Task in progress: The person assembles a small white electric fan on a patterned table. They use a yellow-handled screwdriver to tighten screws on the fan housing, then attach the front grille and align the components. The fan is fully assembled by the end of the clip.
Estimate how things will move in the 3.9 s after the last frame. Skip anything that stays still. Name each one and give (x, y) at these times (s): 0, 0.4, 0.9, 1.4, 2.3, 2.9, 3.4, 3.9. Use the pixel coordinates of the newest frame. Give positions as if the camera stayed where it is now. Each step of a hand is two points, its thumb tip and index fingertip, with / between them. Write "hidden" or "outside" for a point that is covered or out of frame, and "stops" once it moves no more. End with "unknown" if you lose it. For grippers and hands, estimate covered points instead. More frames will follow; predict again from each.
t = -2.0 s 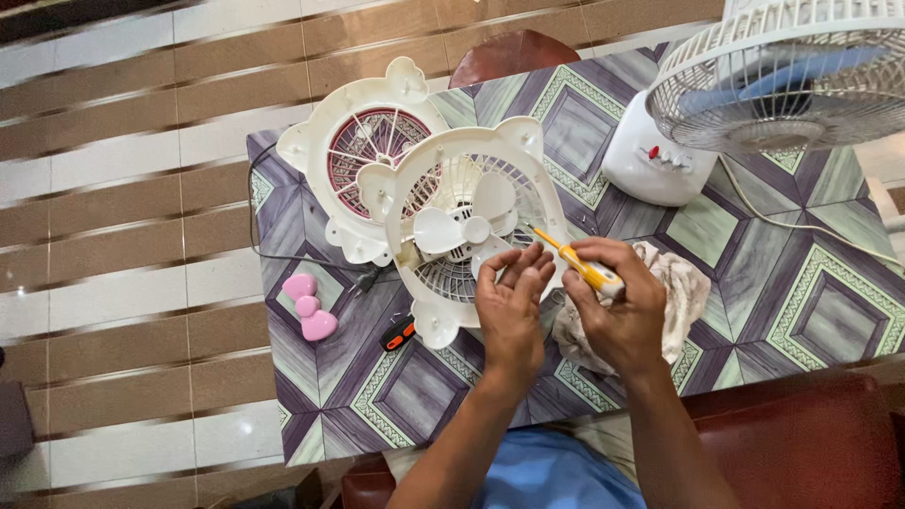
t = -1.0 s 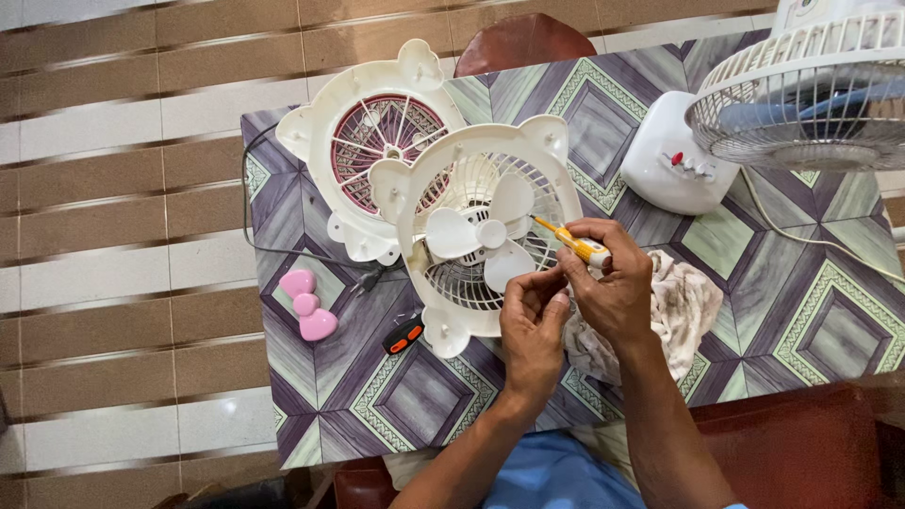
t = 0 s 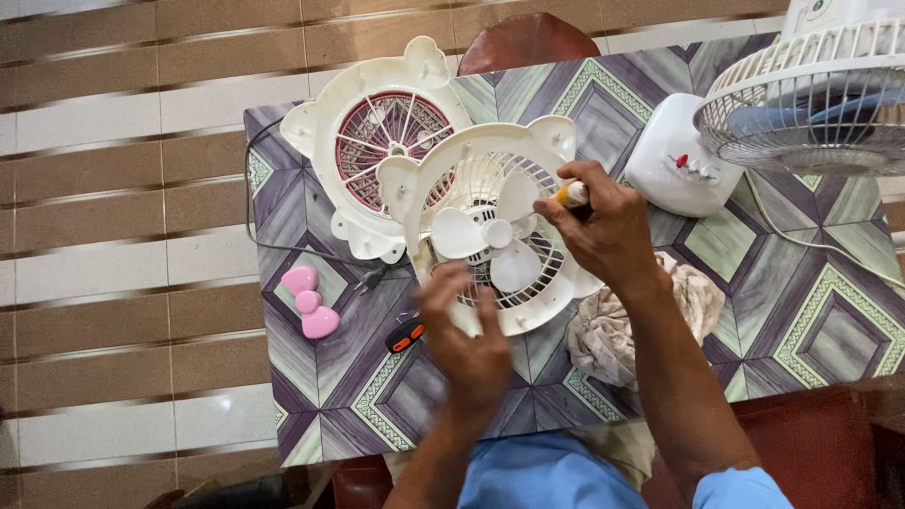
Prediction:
left hand: (488, 290)/(467, 277) (429, 253)/(419, 238) (420, 257)/(417, 240) (426, 253)/(422, 235) (431, 253)/(426, 236) (431, 252)/(421, 235) (431, 254)/(422, 237) (438, 251)/(417, 234)
right hand: (536, 205)/(560, 175) (548, 203)/(565, 187) (546, 201)/(560, 162) (543, 206)/(547, 152) (528, 199)/(541, 141) (539, 211)/(566, 188) (546, 211)/(557, 178) (575, 216)/(591, 207)

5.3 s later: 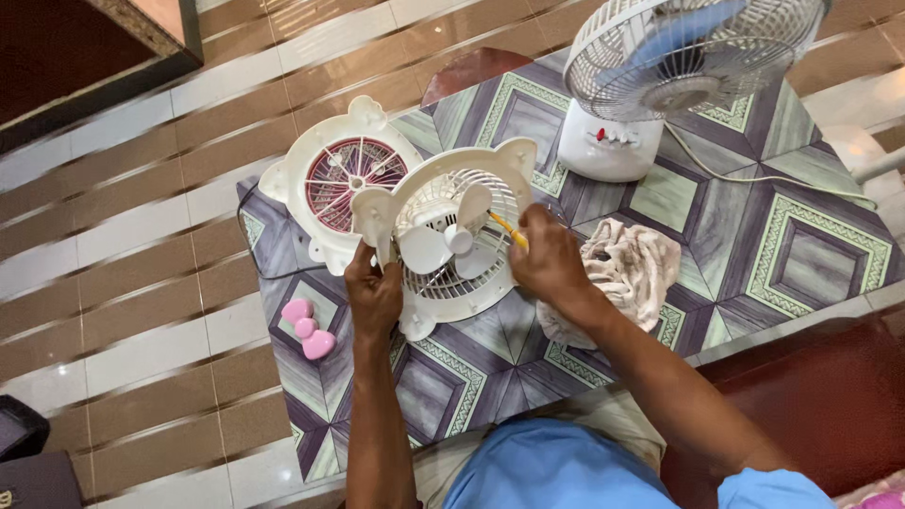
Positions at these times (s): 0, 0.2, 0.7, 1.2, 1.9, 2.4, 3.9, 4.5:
yellow-handled screwdriver: (515, 235) (510, 222) (507, 219) (509, 212) (505, 214) (506, 218) (513, 213) (501, 206)
right hand: (517, 237)/(526, 218) (529, 229)/(529, 225) (510, 225)/(520, 230) (511, 212)/(523, 218) (529, 221)/(532, 229) (508, 220)/(520, 224) (504, 221)/(521, 208) (513, 219)/(514, 210)

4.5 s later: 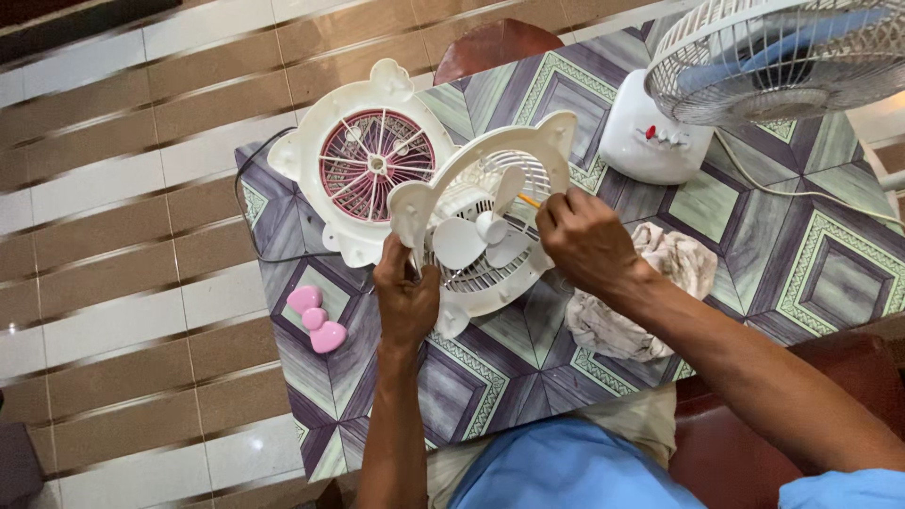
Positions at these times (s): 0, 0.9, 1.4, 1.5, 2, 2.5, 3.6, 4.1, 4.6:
yellow-handled screwdriver: (539, 205) (550, 206) (552, 208) (538, 204) (536, 201) (555, 207) (589, 208) (597, 208) (637, 234)
black and orange screwdriver: hidden hidden hidden hidden hidden hidden hidden (416, 339) (396, 340)
left hand: (429, 268)/(425, 227) (429, 264)/(422, 223) (432, 262)/(420, 217) (435, 257)/(427, 217) (435, 258)/(425, 214) (429, 251)/(414, 214) (416, 322)/(370, 300) (445, 339)/(416, 313) (534, 337)/(527, 319)
right hand: (551, 220)/(553, 210) (546, 216)/(560, 203) (548, 217)/(564, 197) (551, 219)/(553, 211) (555, 213)/(552, 205) (556, 215)/(569, 214) (594, 221)/(601, 223) (599, 224)/(609, 221) (618, 261)/(617, 257)

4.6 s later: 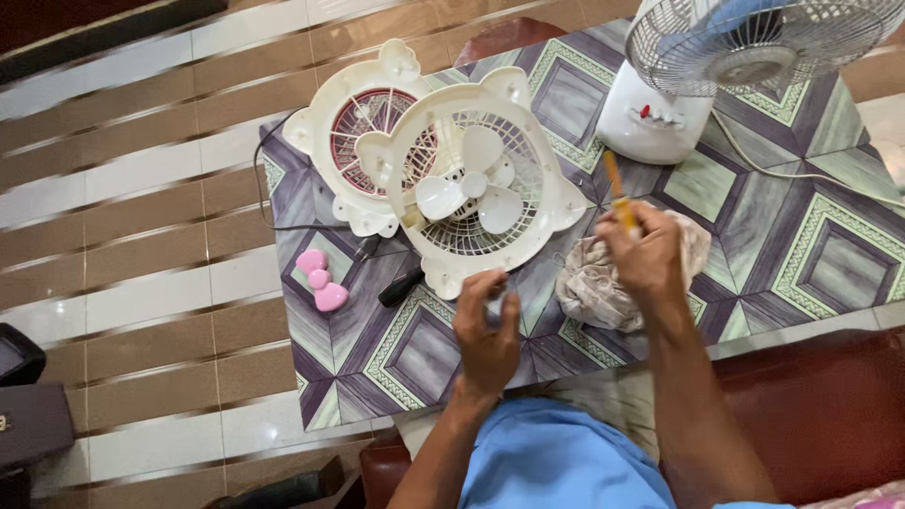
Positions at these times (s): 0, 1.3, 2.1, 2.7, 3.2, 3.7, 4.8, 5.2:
yellow-handled screwdriver: (622, 206) (511, 293) (492, 295) (497, 292) (495, 293) (491, 297) (497, 300) (515, 302)
left hand: (513, 291)/(505, 272) (442, 271)/(448, 268) (436, 269)/(441, 266) (439, 269)/(444, 268) (446, 269)/(451, 270) (437, 270)/(443, 269) (441, 265)/(442, 260) (441, 268)/(443, 260)
right hand: (605, 232)/(604, 229) (509, 310)/(495, 276) (498, 306)/(478, 290) (501, 303)/(482, 287) (499, 306)/(483, 285) (500, 302)/(480, 299) (481, 325)/(470, 279) (490, 319)/(483, 287)

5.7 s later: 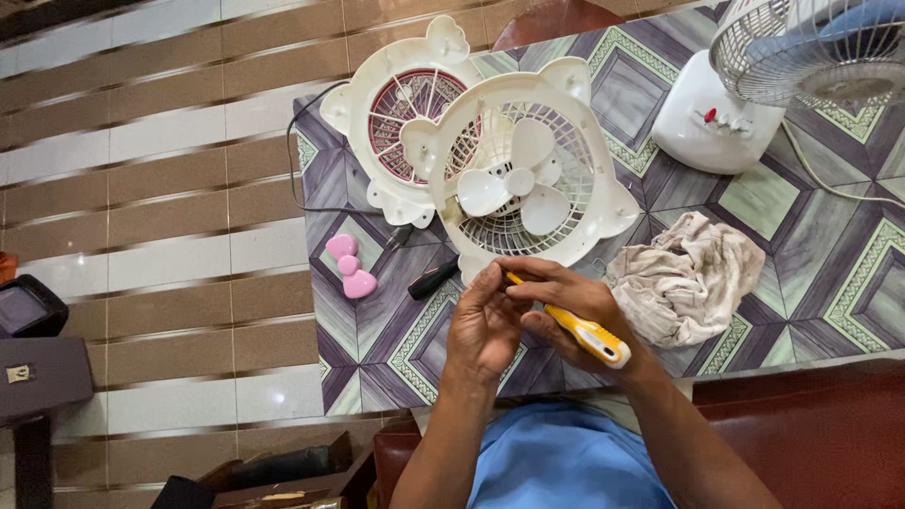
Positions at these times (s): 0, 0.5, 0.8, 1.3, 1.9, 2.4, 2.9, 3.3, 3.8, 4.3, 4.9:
yellow-handled screwdriver: (574, 325) (553, 310) (585, 284) (580, 269) (524, 200) (501, 187) (485, 187) (487, 173) (482, 172) (476, 189) (483, 200)
small metal screw: hidden hidden (515, 244) (516, 231) (469, 195) hidden hidden hidden hidden hidden hidden
left hand: (491, 268)/(501, 264) (494, 265)/(506, 249) (503, 269)/(515, 247) (486, 210)/(472, 172) (464, 235)/(430, 215) (466, 232)/(437, 207) (465, 229)/(435, 203) (455, 210)/(422, 174) (489, 184)/(481, 148) (449, 217)/(416, 196) (489, 237)/(458, 187)
right hand: (521, 322)/(511, 292) (508, 304)/(501, 277) (544, 277)/(533, 262) (543, 258)/(529, 252) (481, 200)/(476, 201) (458, 192)/(463, 197) (449, 196)/(459, 199) (461, 190)/(465, 186) (502, 185)/(479, 144) (465, 204)/(499, 184) (491, 211)/(496, 186)

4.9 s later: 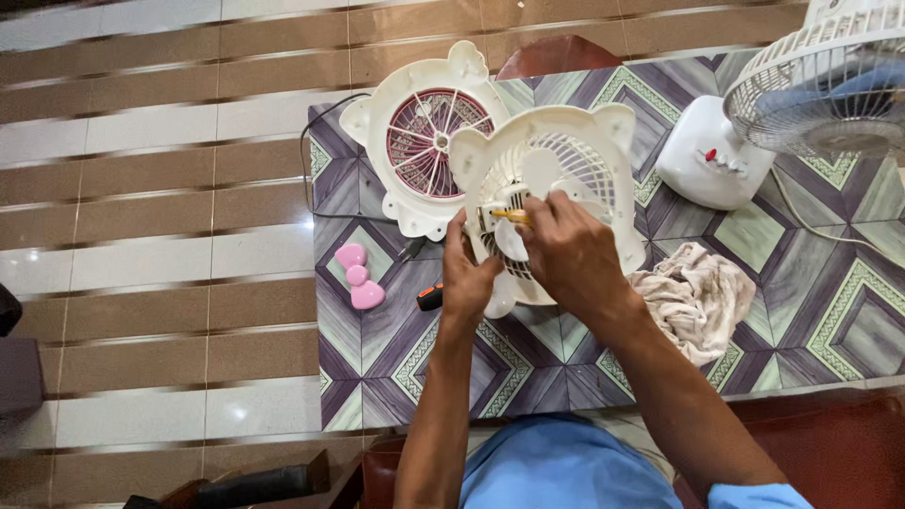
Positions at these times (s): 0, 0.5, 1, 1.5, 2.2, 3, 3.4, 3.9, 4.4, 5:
yellow-handled screwdriver: (515, 216) (539, 239) (538, 233) (533, 233) (531, 226) (534, 232) (545, 237) (525, 228) stops
white fan housing with blades: (547, 205) (565, 212) (565, 214) (572, 215) (579, 210) (572, 209) stops
left hand: (507, 253)/(479, 203) (509, 265)/(488, 202) (512, 272)/(489, 210) (515, 272)/(494, 209) (520, 273)/(499, 212) (519, 274)/(498, 215) (520, 277)/(497, 217) (526, 265)/(498, 215) (524, 274)/(501, 217) (521, 273)/(496, 217)
right hand: (521, 228)/(528, 204) (535, 258)/(561, 252) (539, 249)/(559, 239) (545, 251)/(561, 253) (546, 261)/(553, 236) (550, 262)/(557, 242) (557, 248)/(560, 231) (545, 259)/(549, 237) (544, 256)/(557, 244) (541, 250)/(555, 250)

